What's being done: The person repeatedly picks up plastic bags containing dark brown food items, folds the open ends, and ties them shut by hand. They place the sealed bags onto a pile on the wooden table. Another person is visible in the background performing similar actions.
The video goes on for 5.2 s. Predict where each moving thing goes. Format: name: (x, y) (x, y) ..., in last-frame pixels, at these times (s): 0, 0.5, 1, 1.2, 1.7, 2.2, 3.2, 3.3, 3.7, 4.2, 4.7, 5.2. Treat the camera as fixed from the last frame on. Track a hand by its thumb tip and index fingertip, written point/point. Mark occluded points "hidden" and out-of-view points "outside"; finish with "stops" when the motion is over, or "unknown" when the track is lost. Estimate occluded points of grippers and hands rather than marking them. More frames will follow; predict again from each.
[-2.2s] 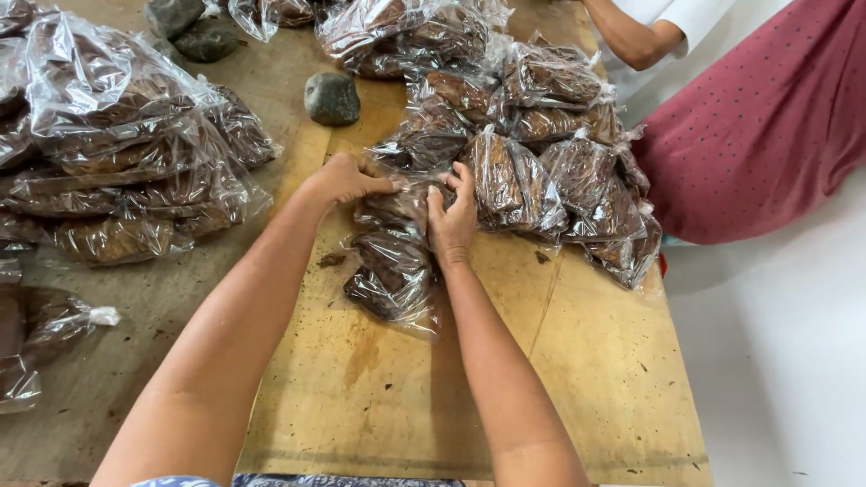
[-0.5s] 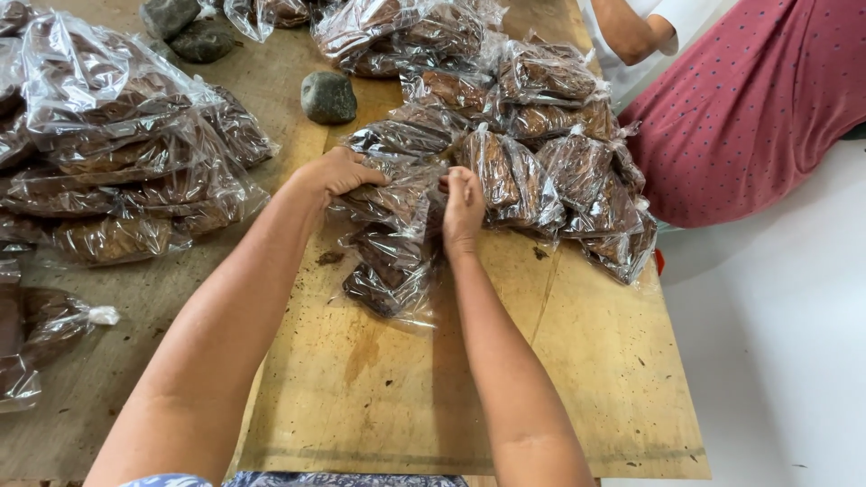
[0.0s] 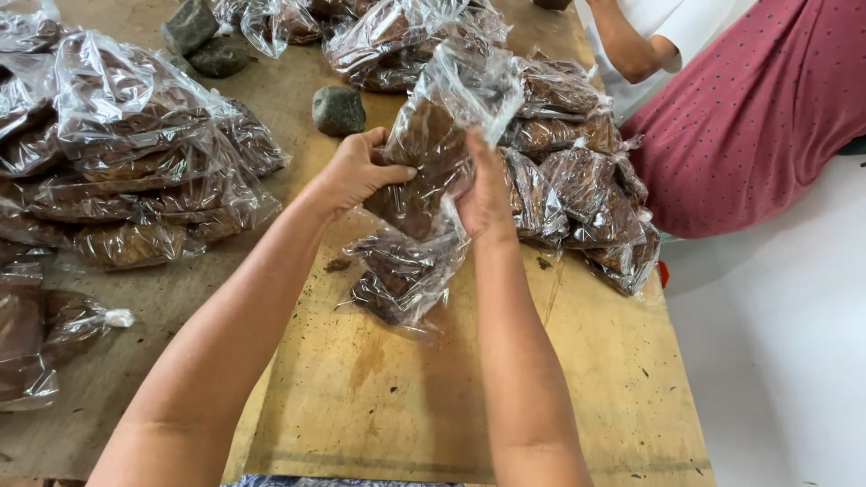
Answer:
clear plastic bag of dark brown food: (425, 160) (418, 187) (424, 141) (411, 119) (458, 94) (475, 92) (430, 177) (429, 180) (414, 209) (417, 216) (411, 208) (421, 217)
left hand: (420, 180)/(408, 154) (416, 116)/(418, 126) (423, 125)/(411, 116) (395, 108)/(394, 112) (423, 128)/(417, 136) (443, 173)/(430, 179) (429, 166)/(411, 162) (431, 174)/(414, 161) (434, 160)/(439, 168) (447, 167)/(443, 186) (427, 153)/(434, 163) (426, 172)/(424, 166)
right hand: (480, 135)/(466, 130) (456, 128)/(431, 157) (450, 135)/(451, 128) (418, 143)/(422, 135) (469, 118)/(468, 111) (493, 119)/(493, 111) (459, 116)/(461, 116) (461, 117)/(462, 116) (504, 83)/(487, 87) (459, 94)/(445, 83) (423, 129)/(410, 128) (429, 126)/(451, 107)

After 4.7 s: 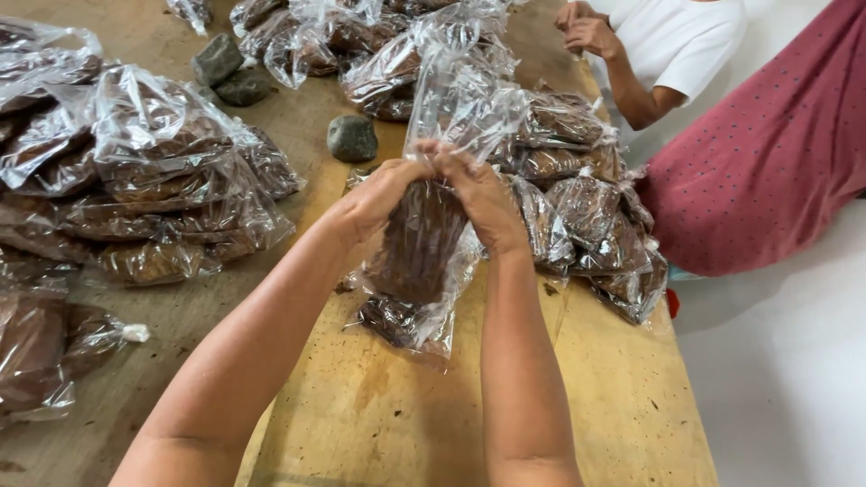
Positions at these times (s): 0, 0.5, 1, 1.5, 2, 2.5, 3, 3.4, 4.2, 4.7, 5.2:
clear plastic bag of dark brown food: (419, 233) (428, 241) (409, 247) (410, 249) (422, 236) (422, 257) (404, 233) (380, 230) (425, 170) (406, 264) (444, 235)
left hand: (436, 182)/(442, 191) (435, 199)/(433, 193) (400, 198)/(406, 211) (413, 203)/(420, 209) (447, 185)/(443, 183) (470, 223)/(471, 213) (452, 182)/(450, 207) (446, 187)/(450, 214) (463, 138)/(452, 147) (458, 196)/(463, 194) (447, 177)/(453, 172)
right hand: (433, 160)/(420, 158) (438, 156)/(460, 139) (383, 243)/(384, 218) (384, 243)/(387, 220) (426, 169)/(430, 152) (435, 145)/(423, 160) (471, 133)/(434, 101) (442, 215)/(404, 134) (498, 153)/(483, 173) (432, 192)/(425, 167) (458, 171)/(459, 175)

